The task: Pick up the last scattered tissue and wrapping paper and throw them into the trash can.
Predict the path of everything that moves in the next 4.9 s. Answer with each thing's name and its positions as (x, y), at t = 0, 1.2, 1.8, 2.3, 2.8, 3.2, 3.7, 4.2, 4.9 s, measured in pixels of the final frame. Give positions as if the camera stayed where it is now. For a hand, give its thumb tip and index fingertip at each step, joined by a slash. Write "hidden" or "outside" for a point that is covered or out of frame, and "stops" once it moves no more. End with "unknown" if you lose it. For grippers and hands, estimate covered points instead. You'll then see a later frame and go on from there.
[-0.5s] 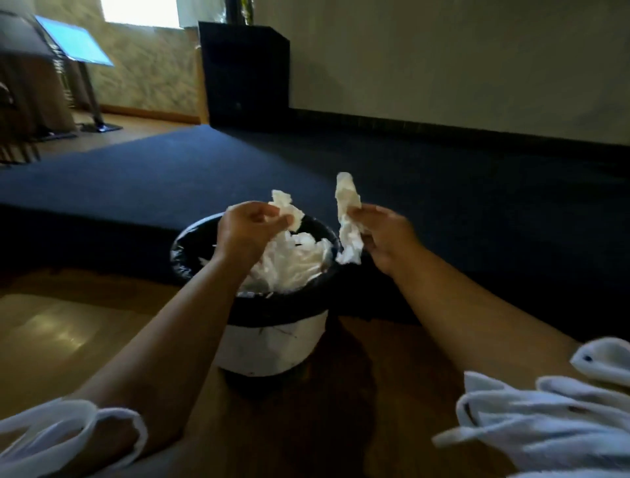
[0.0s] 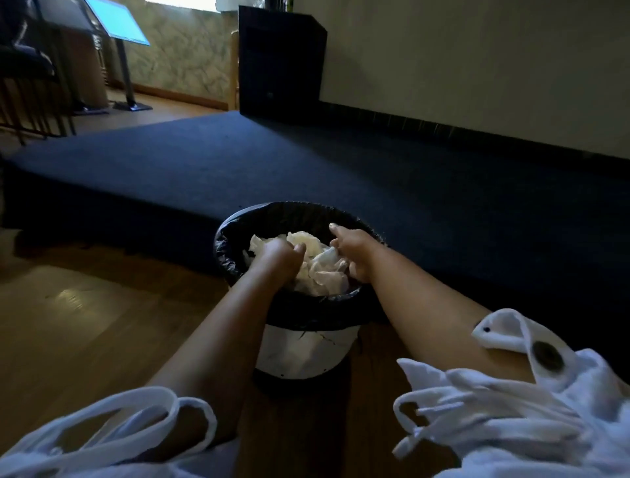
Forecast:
red and silver foil wrapper: hidden (607, 457) (607, 457) (607, 457) outside outside outside outside (483, 308)
long white tissue: hidden outside outside outside outside outside outside outside (490, 343)
left hand: (302, 241)/(295, 254) outside unknown
right hand: (328, 226)/(323, 248) outside unknown

